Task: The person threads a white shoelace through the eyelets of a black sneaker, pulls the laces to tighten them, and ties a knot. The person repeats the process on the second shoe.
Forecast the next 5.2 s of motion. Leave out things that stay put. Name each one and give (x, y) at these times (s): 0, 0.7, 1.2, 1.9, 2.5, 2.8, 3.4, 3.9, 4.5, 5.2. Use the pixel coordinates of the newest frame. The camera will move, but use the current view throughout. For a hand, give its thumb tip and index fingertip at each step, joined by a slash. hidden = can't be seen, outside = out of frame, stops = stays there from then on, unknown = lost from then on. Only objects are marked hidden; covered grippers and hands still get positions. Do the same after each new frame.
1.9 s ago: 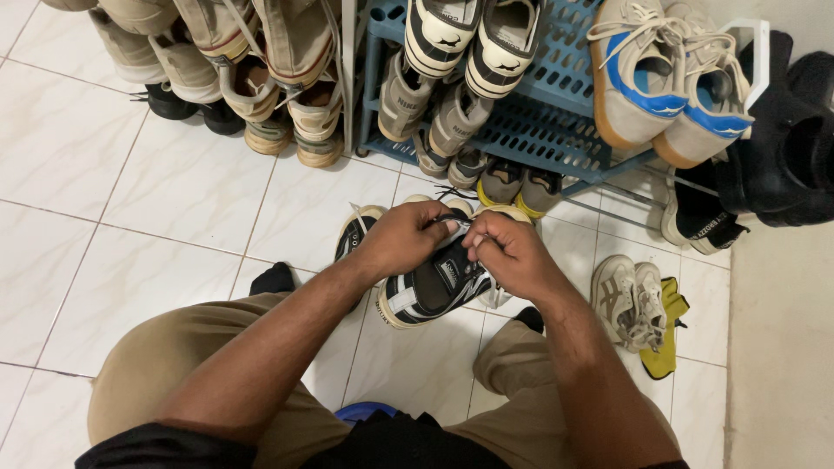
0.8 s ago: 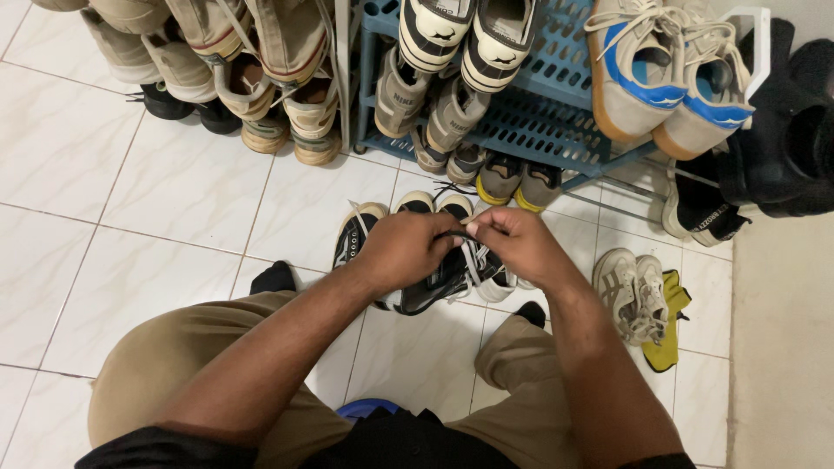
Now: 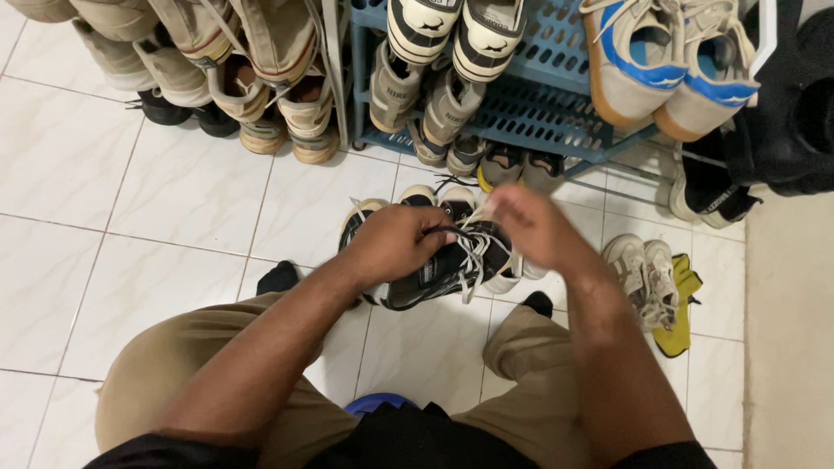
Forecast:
black sneaker with white stripe: (446, 267) (455, 263) (491, 208) (492, 216) (462, 212) (458, 221) (446, 225) (412, 235) (433, 233) (441, 231)
white shoelace: (474, 245) (467, 249) (493, 202) (486, 192) (457, 206) (458, 216) (448, 220) (447, 212) (463, 202) (490, 209)
left hand: (453, 239)/(450, 232) (451, 240)/(452, 231) (453, 247)/(448, 216) (445, 233)/(441, 221) (426, 248)/(439, 237) (426, 251)/(435, 241) (412, 246)/(421, 232) (392, 253)/(397, 241) (427, 247)/(429, 235) (454, 242)/(455, 216)
right hand: (499, 206)/(494, 207) (476, 228)/(473, 229) (514, 209)/(506, 217) (541, 174)/(549, 179) (472, 222)/(474, 208) (480, 217)/(479, 214) (469, 222)/(466, 228) (500, 194)/(506, 213) (503, 192)/(492, 206) (500, 185)/(495, 186)

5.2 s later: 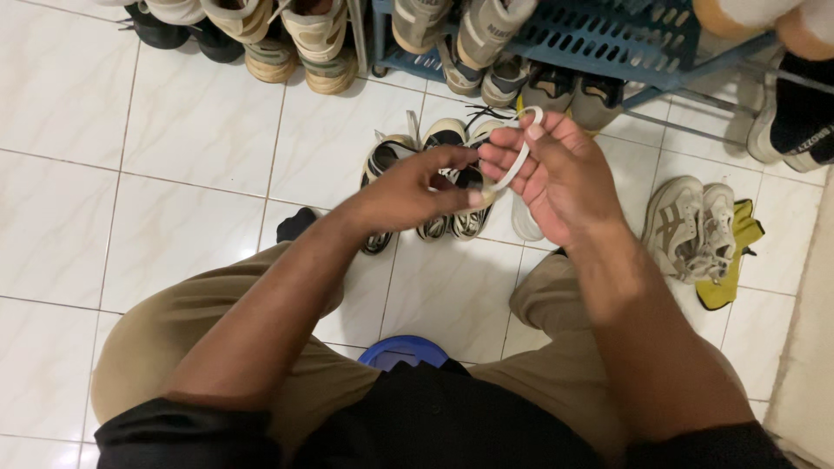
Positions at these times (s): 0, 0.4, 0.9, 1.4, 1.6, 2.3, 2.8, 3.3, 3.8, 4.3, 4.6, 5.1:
black sneaker with white stripe: (453, 180) (453, 180) (453, 180) (453, 180) (453, 180) (431, 171) (533, 184) (470, 193) (460, 191) (433, 146) (434, 144) (395, 82)
white shoelace: (519, 156) (504, 155) (463, 184) (472, 181) (474, 174) (475, 165) (498, 195) (491, 206) (488, 213) (495, 180) (478, 165) (449, 166)
left hand: (474, 196)/(476, 164) (463, 175)/(464, 188) (475, 192)/(461, 195) (468, 189)/(439, 207) (460, 190)/(453, 194) (407, 182)/(403, 171) (440, 197)/(447, 174) (458, 196)/(466, 173) (456, 193)/(460, 174) (451, 176)/(451, 157) (452, 175)/(451, 155) (423, 125)/(415, 110)
right hand: (533, 126)/(527, 126) (538, 124)/(532, 123) (478, 188)/(470, 170) (480, 188)/(471, 167) (489, 178)/(487, 169) (512, 178)/(509, 173) (514, 185)/(507, 174) (507, 197)/(502, 185) (500, 201)/(493, 192) (466, 201)/(495, 164) (473, 188)/(492, 176) (458, 276)/(461, 272)

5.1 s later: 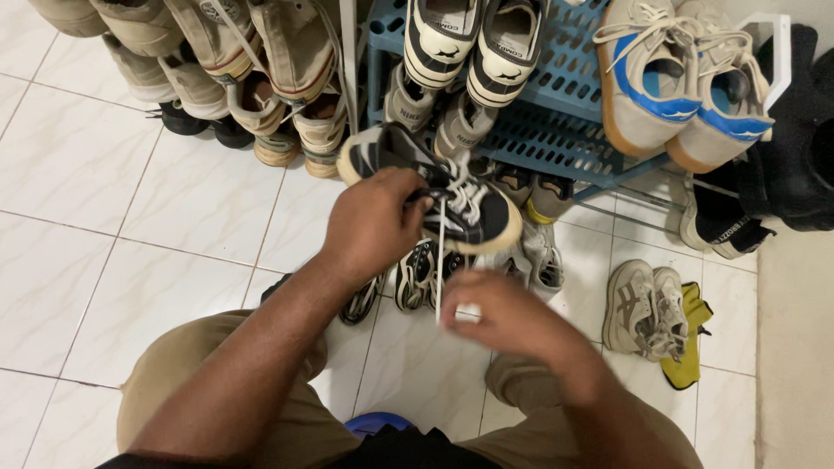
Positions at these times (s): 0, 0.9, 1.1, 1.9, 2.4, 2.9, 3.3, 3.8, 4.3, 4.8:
black sneaker with white stripe: (433, 189) (444, 196) (444, 196) (449, 204) (444, 207) (437, 265) (438, 259) (439, 253) (375, 246) (354, 247)
white shoelace: (443, 234) (452, 231) (461, 227) (469, 240) (467, 231) (456, 235) (444, 235) (458, 230) (438, 231) (509, 216)
left hand: (426, 203)/(420, 192) (435, 219)/(431, 210) (435, 222)/(431, 213) (446, 240)/(444, 232) (440, 230)/(434, 225) (426, 233)/(422, 198) (430, 282)/(416, 250) (432, 249)/(419, 244) (369, 222)/(355, 220) (340, 223)/(327, 216)
right hand: (450, 328)/(453, 325) (434, 362)/(437, 355) (454, 295)/(467, 292) (482, 234)/(485, 226) (463, 249)/(472, 251) (485, 247)/(479, 253) (477, 245)/(468, 253) (500, 232)/(496, 244) (540, 250)/(542, 245) (651, 201)/(653, 194)

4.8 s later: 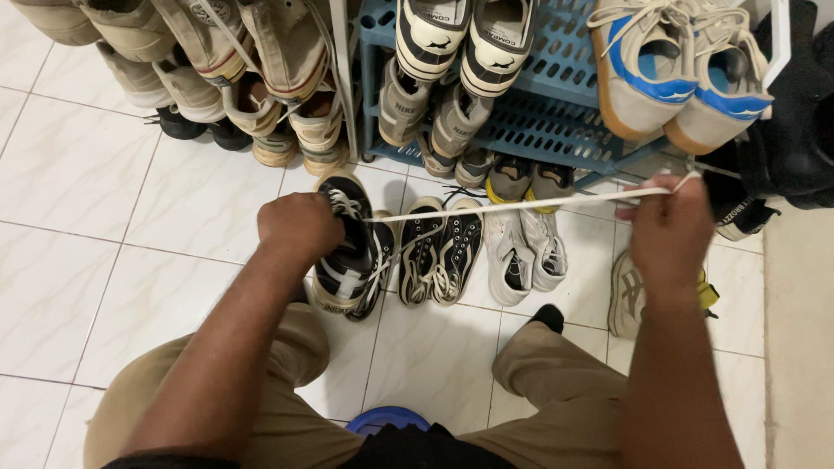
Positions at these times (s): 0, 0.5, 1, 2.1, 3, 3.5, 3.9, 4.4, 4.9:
black sneaker with white stripe: (347, 245) (362, 233) (445, 233) (453, 257) (435, 277) stops
white shoelace: (502, 207) (487, 223) (454, 225) (457, 235) (439, 254) (443, 261) (439, 252) (436, 250) (439, 256)
left hand: (331, 221)/(319, 215) (350, 216)/(336, 210) (412, 238)/(406, 224) (438, 268)/(423, 255) (431, 271)/(427, 255) (432, 272)/(427, 256) (430, 263)/(425, 247) (430, 263)/(429, 239) (438, 267)/(444, 250)
right hand: (644, 186)/(645, 179) (770, 186)/(769, 168) (476, 251)/(471, 244) (452, 252)/(457, 254) (459, 262)/(448, 244) (457, 253)/(452, 255) (460, 260)/(459, 243) (455, 261)/(458, 244) (456, 262)/(465, 247)

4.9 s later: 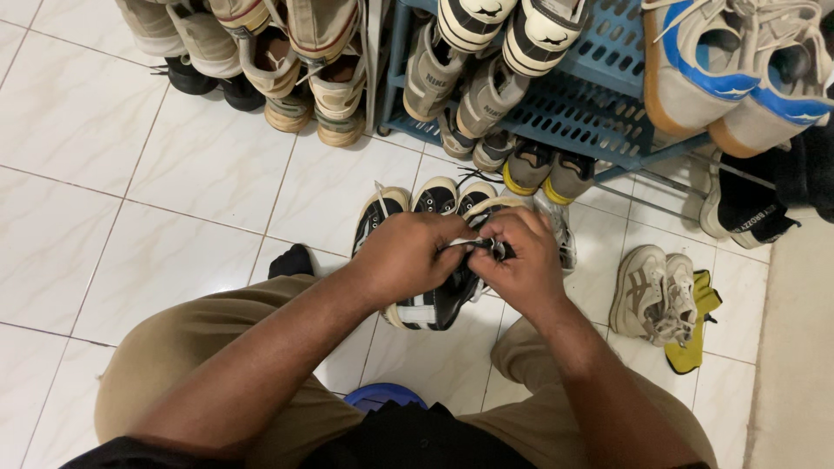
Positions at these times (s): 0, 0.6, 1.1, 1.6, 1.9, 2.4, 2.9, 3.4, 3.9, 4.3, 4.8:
black sneaker with white stripe: (456, 267) (467, 264) (470, 275) (471, 265) (471, 260) (465, 261) (453, 273) (452, 270) (460, 267) (462, 243) (487, 204)
white shoelace: (463, 242) (469, 226) (463, 229) (472, 222) (470, 226) (470, 228) (476, 247) (484, 252) (533, 213) (477, 211) (477, 190)
left hand: (462, 254)/(470, 237) (466, 241)/(459, 238) (465, 237)/(465, 233) (463, 233)/(462, 231) (468, 240)/(462, 238) (463, 241)/(460, 234) (464, 259)/(465, 246) (455, 258)/(467, 244) (457, 256)/(465, 242) (451, 226)/(448, 216) (467, 234)/(453, 224)
right hand: (478, 250)/(489, 235) (478, 237)/(485, 235) (477, 244)/(489, 241) (476, 245)/(482, 238) (480, 241)/(486, 223) (476, 242)/(476, 215) (495, 227)/(486, 228) (503, 232)/(496, 219) (642, 160)/(632, 166) (525, 196)/(561, 170) (508, 243)/(531, 173)

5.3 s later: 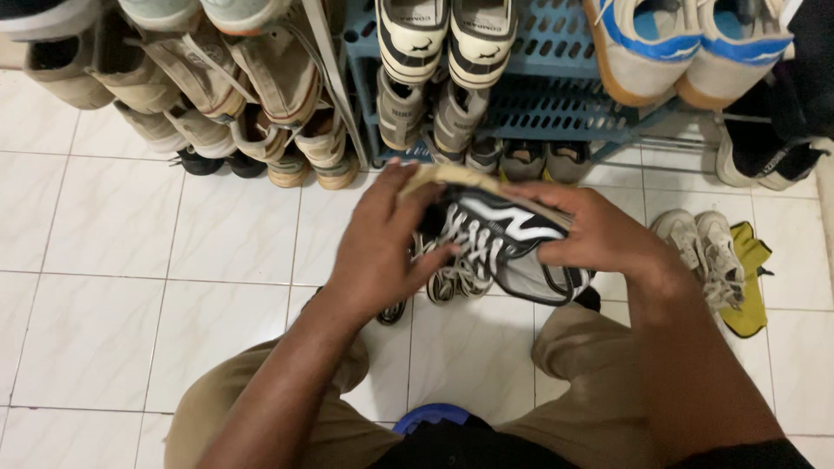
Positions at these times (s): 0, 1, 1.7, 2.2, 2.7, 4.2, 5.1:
black sneaker with white stripe: (495, 237) (441, 199) (433, 197) (418, 198) (379, 203) (423, 224) (399, 214)
white shoelace: (472, 238) (461, 224) (453, 218) (465, 204) (533, 174) (452, 231) (442, 220)
left hand: (455, 252)/(433, 182) (451, 222)/(411, 164) (441, 213)/(395, 166) (426, 208)/(381, 164) (393, 208)/(342, 170) (437, 229)/(394, 195) (411, 206)/(370, 186)
right hand: (540, 257)/(504, 190) (502, 214)/(511, 209) (472, 251)/(474, 231) (526, 194)/(519, 193) (731, 116)/(732, 113) (471, 235)/(475, 229) (467, 250)/(467, 257)

